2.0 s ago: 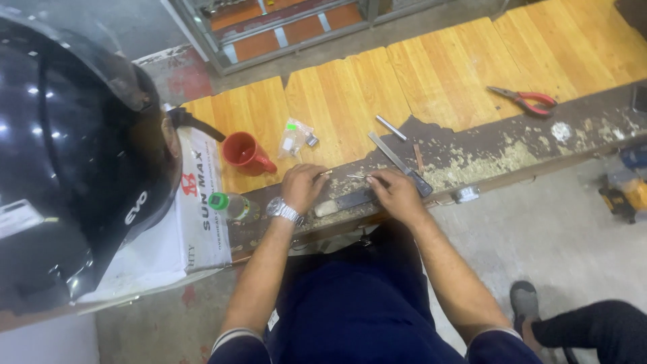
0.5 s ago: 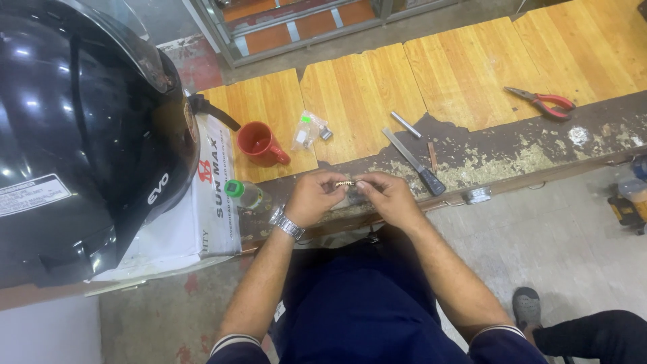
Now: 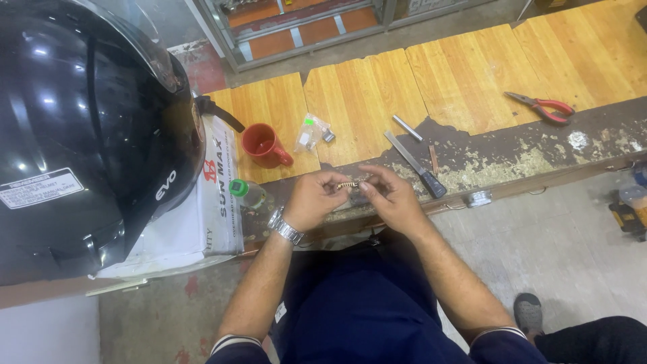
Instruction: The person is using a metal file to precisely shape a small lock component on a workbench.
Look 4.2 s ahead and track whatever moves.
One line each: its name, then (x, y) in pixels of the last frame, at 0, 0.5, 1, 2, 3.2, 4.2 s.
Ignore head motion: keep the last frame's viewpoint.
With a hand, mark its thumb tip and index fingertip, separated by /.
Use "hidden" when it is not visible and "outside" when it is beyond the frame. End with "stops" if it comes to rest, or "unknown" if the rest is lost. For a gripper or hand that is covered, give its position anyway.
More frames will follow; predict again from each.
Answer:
right hand: (363, 185)/(359, 170) (362, 184)/(355, 170) (358, 190)/(363, 168) (363, 187)/(357, 176) (362, 188)/(358, 183) (361, 191)/(363, 180)

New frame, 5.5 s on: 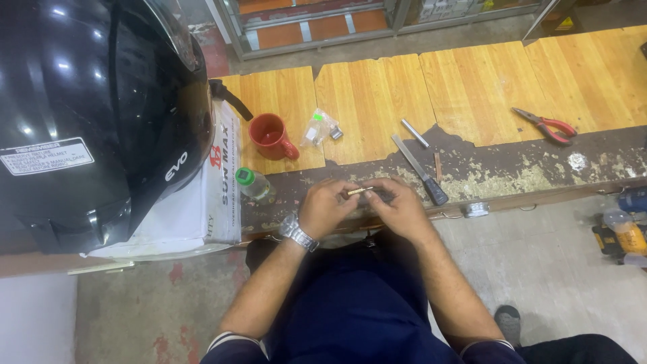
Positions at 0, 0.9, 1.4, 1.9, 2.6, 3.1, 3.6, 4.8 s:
small brass lock cylinder: (355, 191) (350, 166) stops
small silver keys: (369, 188) (413, 187) (407, 194) (351, 189) (325, 199) (333, 202) (343, 210) (331, 203)
flat metal file with black handle: (419, 169) (419, 169) (419, 169) (419, 169) (420, 170) (405, 191) (358, 195) (342, 206)
left hand: (358, 197)/(357, 189) (351, 170)/(351, 166) (355, 175)/(352, 158) (363, 197)/(356, 194) (323, 199)/(327, 199) (326, 204)/(331, 207) (335, 212)/(339, 218) (327, 209)/(328, 212)
right hand: (365, 193)/(364, 187) (416, 187)/(411, 185) (397, 190)/(396, 188) (356, 200)/(359, 202) (427, 191)/(434, 180) (407, 216)/(406, 205) (354, 215)/(352, 208) (350, 215)/(344, 197)

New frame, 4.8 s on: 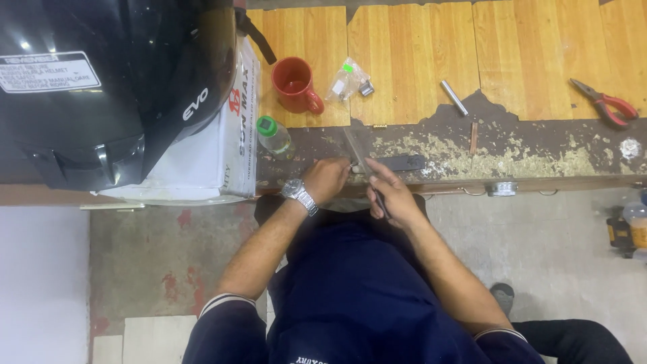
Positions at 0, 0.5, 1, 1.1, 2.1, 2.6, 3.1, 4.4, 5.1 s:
flat metal file with black handle: (365, 169) (368, 168) (360, 164) (359, 165) (366, 182) (367, 179) (357, 162) (359, 166) (364, 173)
right hand: (373, 179)/(368, 159) (372, 182)/(371, 159) (366, 177)/(362, 154) (365, 176)/(360, 153) (369, 196)/(366, 173) (366, 190)/(362, 167) (365, 182)/(360, 161) (364, 180)/(359, 161) (368, 189)/(363, 170)

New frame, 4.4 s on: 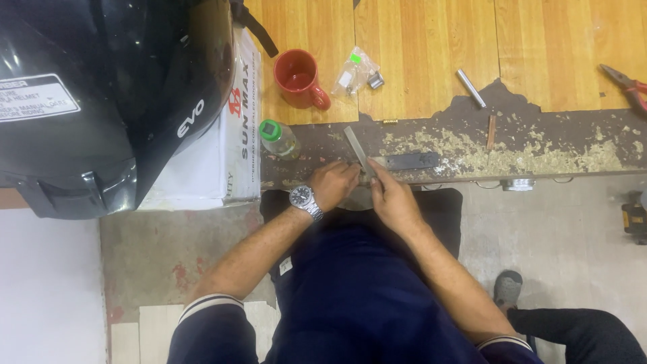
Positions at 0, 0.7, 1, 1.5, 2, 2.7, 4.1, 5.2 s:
small silver keys: hidden hidden hidden (373, 167) (394, 172) (401, 179) (400, 188) (395, 193)
flat metal file with black handle: (368, 169) (374, 175) (371, 172) (432, 174) (469, 145) (478, 145) stops
left hand: (357, 177)/(357, 170) (358, 175)/(357, 170) (357, 174)/(357, 171) (367, 173)/(370, 169) (386, 178)/(392, 177) (389, 181)/(395, 182) (389, 188)/(394, 191) (385, 194)/(388, 199)
right hand: (374, 182)/(368, 162) (378, 191)/(372, 170) (375, 184)/(370, 165) (427, 194)/(432, 166) (460, 159)/(467, 138) (411, 191)/(413, 168) (400, 194)/(404, 187) (393, 198)/(398, 190)

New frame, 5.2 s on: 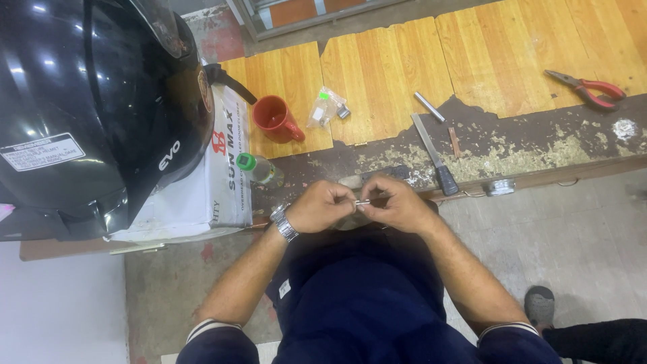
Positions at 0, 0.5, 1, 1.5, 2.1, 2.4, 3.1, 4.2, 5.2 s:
small brass lock cylinder: (360, 144) (360, 144) (360, 144) (360, 144) (359, 145) (361, 149) (363, 166) (370, 173) (367, 172)
small silver keys: (361, 203) (357, 205) (363, 178) (370, 170) (415, 165) (417, 164) (388, 167) (388, 172) (384, 172)
left hand: (352, 205)/(357, 209) (347, 205)/(358, 210) (362, 182)/(366, 181) (365, 173)/(366, 170) (360, 154)/(359, 143) (363, 155)/(364, 148) (365, 172)/(367, 162) (371, 180)/(374, 168) (375, 182)/(370, 172)
right hand: (360, 208)/(363, 200) (358, 207)/(358, 202) (358, 202)/(368, 187) (375, 177)/(378, 176) (415, 166)/(413, 163) (411, 162)/(409, 158) (396, 168)/(393, 165) (387, 173)/(382, 171) (385, 172)/(380, 166)

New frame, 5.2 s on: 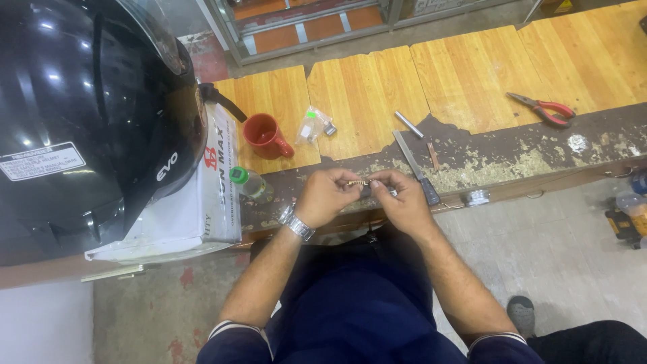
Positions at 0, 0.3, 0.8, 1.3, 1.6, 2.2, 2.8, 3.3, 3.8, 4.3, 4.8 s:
right hand: (373, 183)/(368, 177) (369, 185)/(369, 178) (372, 187)/(368, 174) (370, 190)/(364, 177) (368, 185)/(365, 176) (369, 185)/(365, 174) (374, 183)/(364, 175) (368, 181)/(359, 173) (371, 182)/(361, 174) (363, 183)/(351, 175) (370, 185)/(363, 173)

